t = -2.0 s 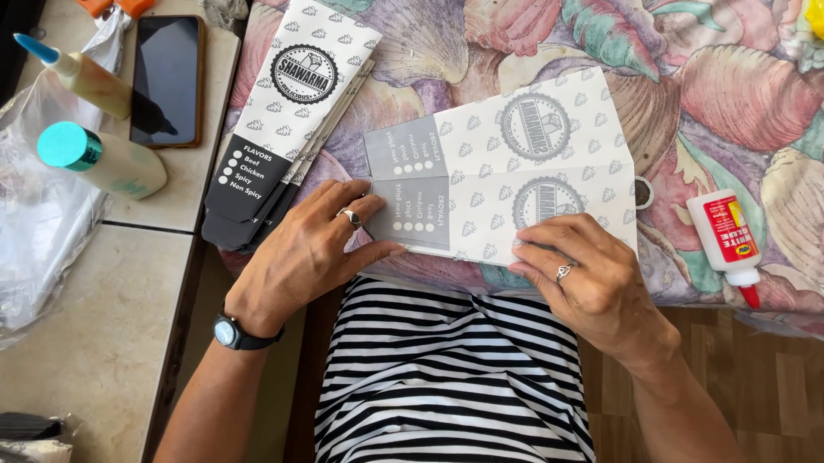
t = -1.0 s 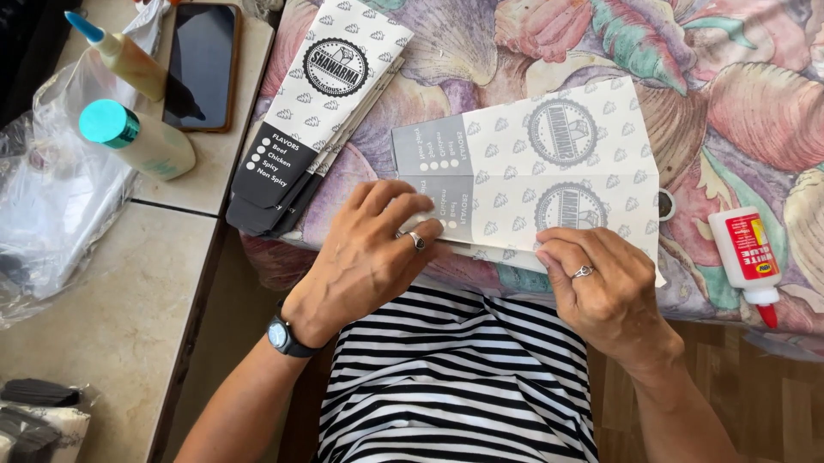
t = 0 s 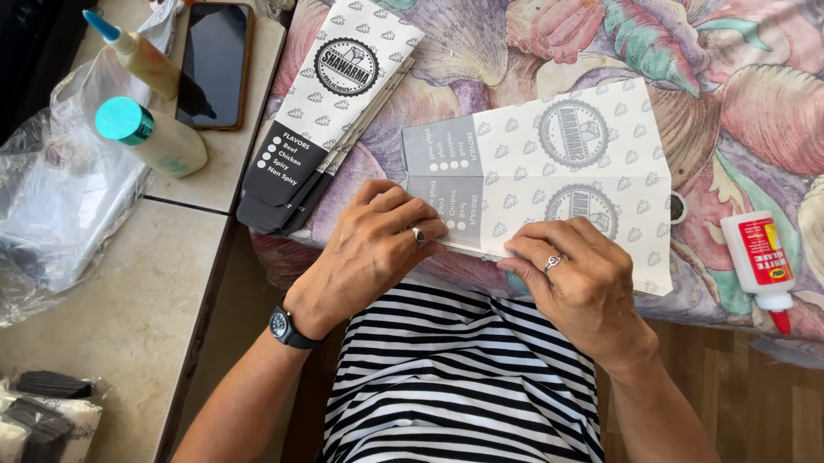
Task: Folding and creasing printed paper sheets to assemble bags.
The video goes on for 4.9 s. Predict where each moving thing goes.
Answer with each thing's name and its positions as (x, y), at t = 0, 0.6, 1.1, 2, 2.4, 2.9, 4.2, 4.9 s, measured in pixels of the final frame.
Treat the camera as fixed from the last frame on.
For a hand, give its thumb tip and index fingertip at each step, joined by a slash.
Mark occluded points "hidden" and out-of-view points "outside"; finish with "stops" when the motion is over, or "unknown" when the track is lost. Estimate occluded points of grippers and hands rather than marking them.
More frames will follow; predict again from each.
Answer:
left hand: (448, 233)/(440, 234) (451, 237)/(439, 231) (454, 242)/(441, 231) (418, 231)/(416, 222) (425, 225)/(426, 226) (424, 230)/(419, 229) (426, 219)/(412, 225) (452, 245)/(457, 238)
right hand: (497, 254)/(511, 243) (501, 244)/(513, 242) (510, 235)/(518, 240) (493, 231)/(502, 240) (493, 244)/(499, 247) (493, 244)/(498, 251) (497, 239)/(493, 236) (497, 236)/(498, 236)

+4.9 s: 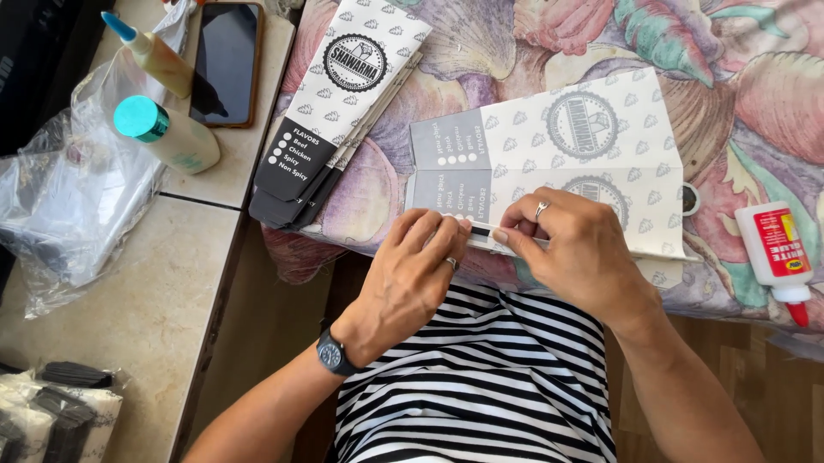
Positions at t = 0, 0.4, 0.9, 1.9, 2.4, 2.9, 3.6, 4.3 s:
small round white jar with dark center: (689, 198) (689, 198) (689, 198) (689, 198) (689, 198) (707, 203) (666, 280) (607, 264)
left hand: (460, 236)/(465, 229) (482, 273)/(507, 230) (468, 264)/(525, 232) (458, 242)/(576, 246) (459, 246)/(570, 242) (460, 252)/(569, 243) stops
right hand: (505, 227)/(506, 228) (558, 244)/(568, 241) (562, 248)/(583, 244) (621, 256)/(640, 256) (650, 264)/(671, 247) (682, 207)/(691, 197) (639, 287)/(650, 273) (583, 280)/(589, 261)

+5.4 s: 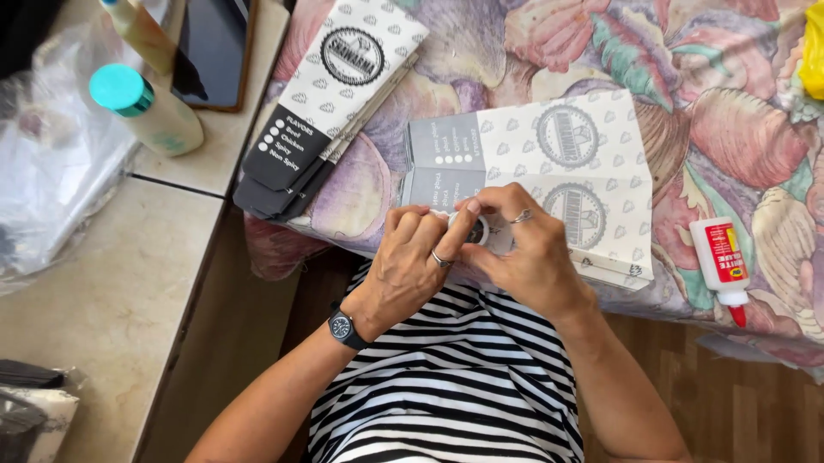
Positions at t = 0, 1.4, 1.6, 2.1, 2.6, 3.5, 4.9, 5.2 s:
printed shawarma paper sheet: (543, 177) (546, 177) (549, 176) (550, 179) (553, 178) (620, 67) (544, 182) (546, 187)
small round white jar with dark center: (472, 230) (364, 180) (368, 180) (367, 169) stops
left hand: (446, 231)/(471, 206) (378, 194)/(367, 172) (356, 197)/(378, 172) (435, 215)/(413, 231) (422, 209)/(422, 216) (505, 263)/(485, 235) (518, 253)/(498, 206) (457, 189)/(462, 188)
right hand: (442, 247)/(472, 204) (519, 260)/(525, 237) (514, 264)/(527, 237) (523, 258)/(527, 238) (525, 242)/(532, 240) (661, 131)/(646, 155) (518, 209)/(526, 214) (518, 212)/(523, 215)

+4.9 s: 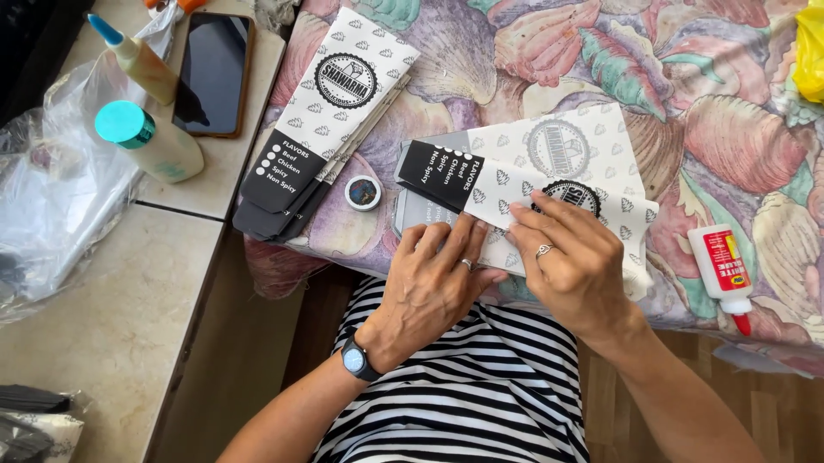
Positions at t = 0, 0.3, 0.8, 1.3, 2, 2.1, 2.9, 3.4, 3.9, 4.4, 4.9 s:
printed shawarma paper sheet: (530, 199) (534, 203) (537, 206) (536, 207) (539, 211) (542, 211) (540, 212) (536, 216) (537, 219) (545, 212) (523, 228)
small round white jar with dark center: (363, 193) (363, 193) (363, 193) (363, 193) (363, 193) (363, 193) (363, 193) (363, 193) (363, 193) (360, 194) (500, 195)
left hand: (508, 270)/(487, 223) (446, 207)/(451, 207) (436, 197)/(437, 210) (438, 193)/(445, 201) (462, 210)/(455, 223) (453, 212)/(452, 226) (471, 226)/(470, 237) (474, 249)/(486, 240) (529, 310)/(519, 236) (481, 281)/(537, 256) (482, 263)/(509, 237)
right hand: (506, 226)/(515, 231) (508, 228)/(513, 231) (567, 256)/(559, 257) (592, 262)/(588, 259) (596, 257)/(597, 256) (604, 264)/(601, 256) (621, 267)/(616, 262) (617, 265)/(603, 266) (609, 282)/(584, 268) (366, 223)/(344, 182) (501, 199)/(484, 191)

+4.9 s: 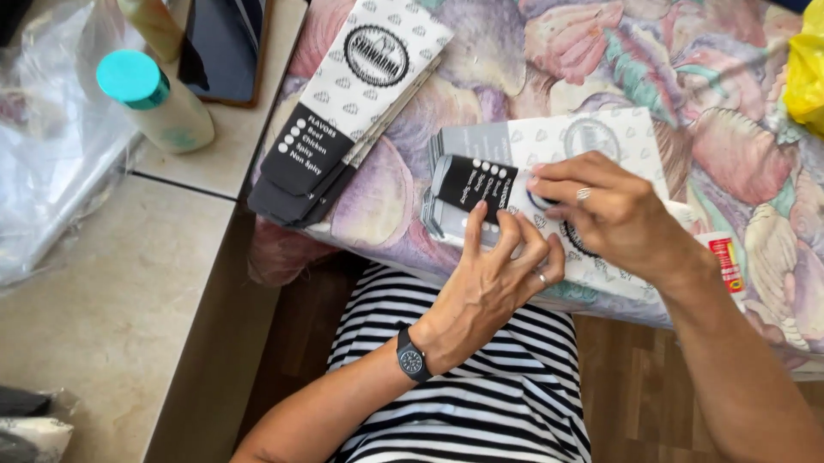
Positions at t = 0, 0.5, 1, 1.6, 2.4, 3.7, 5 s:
printed shawarma paper sheet: (566, 229) (577, 236) (564, 221) (561, 216) (567, 215) (575, 216) (378, 90)
small round white jar with dark center: (545, 194) (478, 176) (570, 187) (718, 219) (662, 261) (668, 233) (700, 223)
left hand: (518, 262)/(552, 238) (500, 272)/(556, 245) (494, 264)/(557, 240) (478, 266)/(558, 240) (508, 268)/(590, 245) (574, 250)/(594, 251) (417, 144)/(394, 81)
right hand: (548, 199)/(531, 189) (477, 187)/(461, 162) (570, 200)/(561, 176) (708, 230)/(713, 208) (650, 281)/(648, 249) (639, 248)/(668, 214) (627, 307)/(661, 264)

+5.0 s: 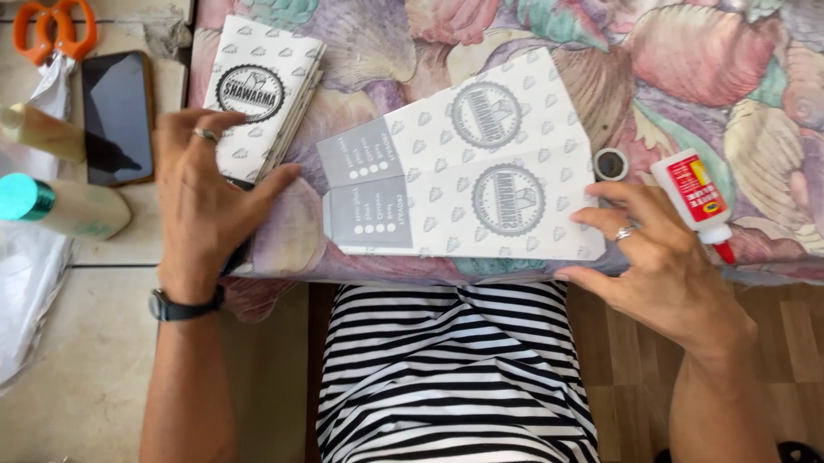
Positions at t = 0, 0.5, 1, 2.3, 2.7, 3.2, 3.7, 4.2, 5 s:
left hand: (295, 170)/(244, 122) (361, 250)/(331, 179) (371, 250)/(346, 204) (369, 248)/(343, 205) (368, 246)/(345, 206) (371, 248)/(344, 206) (369, 248)/(347, 206) (371, 244)/(346, 205) (368, 239)/(341, 207)
right hand: (561, 272)/(578, 219) (577, 258)/(600, 211) (579, 256)/(603, 230) (478, 240)/(482, 230) (478, 244)/(479, 229) (480, 240)/(483, 230) (481, 240)/(482, 231) (480, 231)/(483, 231) (479, 243)/(484, 231)

